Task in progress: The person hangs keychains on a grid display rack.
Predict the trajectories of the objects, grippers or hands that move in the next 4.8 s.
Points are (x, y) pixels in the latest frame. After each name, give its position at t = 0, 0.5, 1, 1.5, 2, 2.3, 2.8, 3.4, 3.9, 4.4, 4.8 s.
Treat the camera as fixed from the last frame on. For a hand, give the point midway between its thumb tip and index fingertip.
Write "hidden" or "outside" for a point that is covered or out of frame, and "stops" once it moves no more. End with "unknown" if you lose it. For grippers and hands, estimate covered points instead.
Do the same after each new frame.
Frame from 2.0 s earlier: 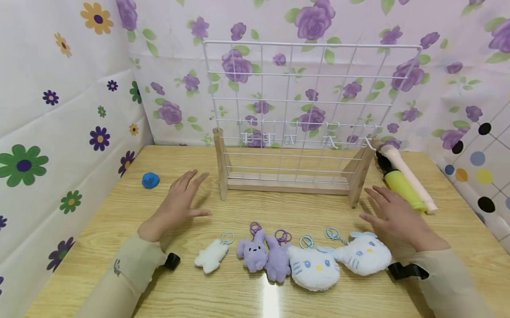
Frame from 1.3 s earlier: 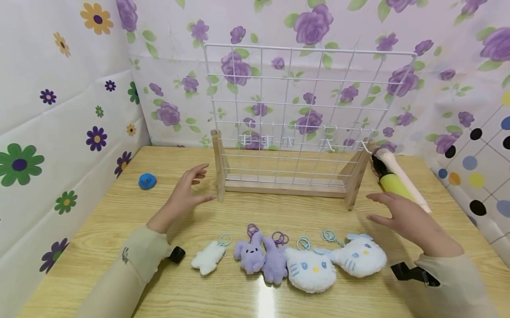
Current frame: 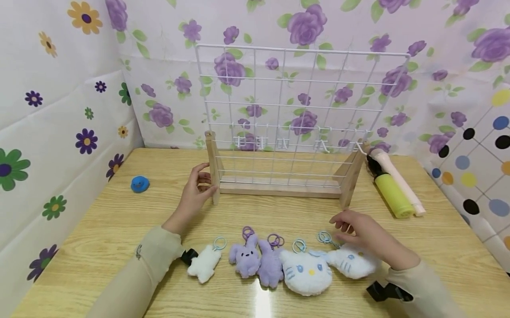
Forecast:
white cat-face plush keychain: (354, 262) (354, 262) (352, 264) (352, 264) (352, 265) (352, 265) (353, 265) (354, 265) (357, 266) (352, 253) (346, 236)
right hand: (328, 227) (324, 230) (321, 233) (324, 235) (320, 236) (320, 237) (323, 235) (327, 232) (339, 227) (351, 220) (355, 208)

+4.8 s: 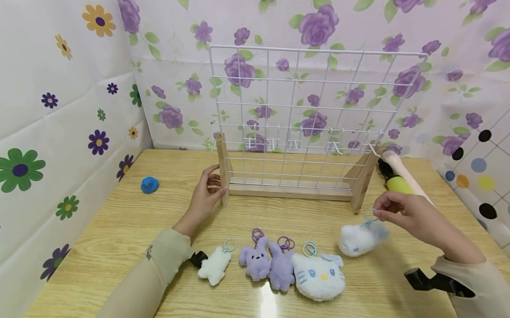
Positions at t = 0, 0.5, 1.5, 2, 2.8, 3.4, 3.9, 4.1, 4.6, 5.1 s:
white cat-face plush keychain: (361, 239) (363, 217) (363, 189) (356, 188) stops
right hand: (368, 211) (370, 189) (377, 159) (374, 158) (375, 157) (385, 158) (371, 182) (361, 194) (338, 216) (319, 232)

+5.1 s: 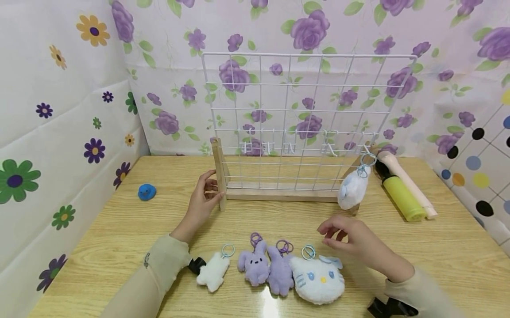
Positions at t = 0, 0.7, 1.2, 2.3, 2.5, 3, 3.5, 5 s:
white cat-face plush keychain: (319, 280) (319, 280) (319, 280) (319, 280) (319, 280) (324, 279) (326, 238) (326, 185)
right hand: (316, 235) (305, 248) (305, 250) (316, 244) (320, 242) (328, 239) (332, 217) (333, 156)

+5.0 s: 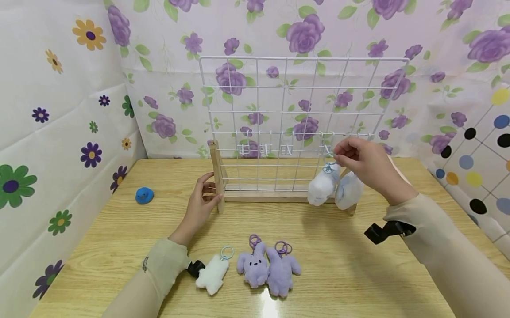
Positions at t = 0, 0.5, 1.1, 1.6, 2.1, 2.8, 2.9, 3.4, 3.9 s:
right hand: (329, 157) (329, 156) (328, 154) (335, 149) (324, 172) (292, 213) (290, 216) (281, 231) (280, 239)

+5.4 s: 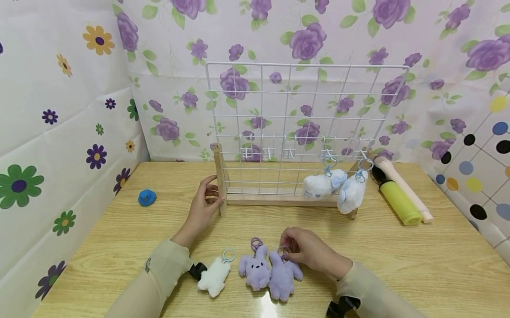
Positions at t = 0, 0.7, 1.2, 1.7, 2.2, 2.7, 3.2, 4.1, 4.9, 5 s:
purple bunny plush keychain: (283, 277) (282, 277) (283, 277) (288, 265) (296, 234) (296, 213) (293, 196) (290, 179) stops
right hand: (279, 249) (281, 248) (284, 243) (290, 236) (295, 216) (297, 191) (295, 171) (292, 156) (296, 149) (297, 148)

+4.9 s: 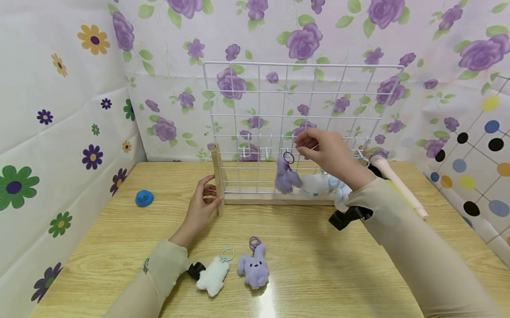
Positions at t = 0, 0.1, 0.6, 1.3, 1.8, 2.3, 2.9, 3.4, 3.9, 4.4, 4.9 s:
right hand: (293, 148) (294, 147) (293, 158) (283, 189) (267, 214) (255, 233) (252, 241) stops

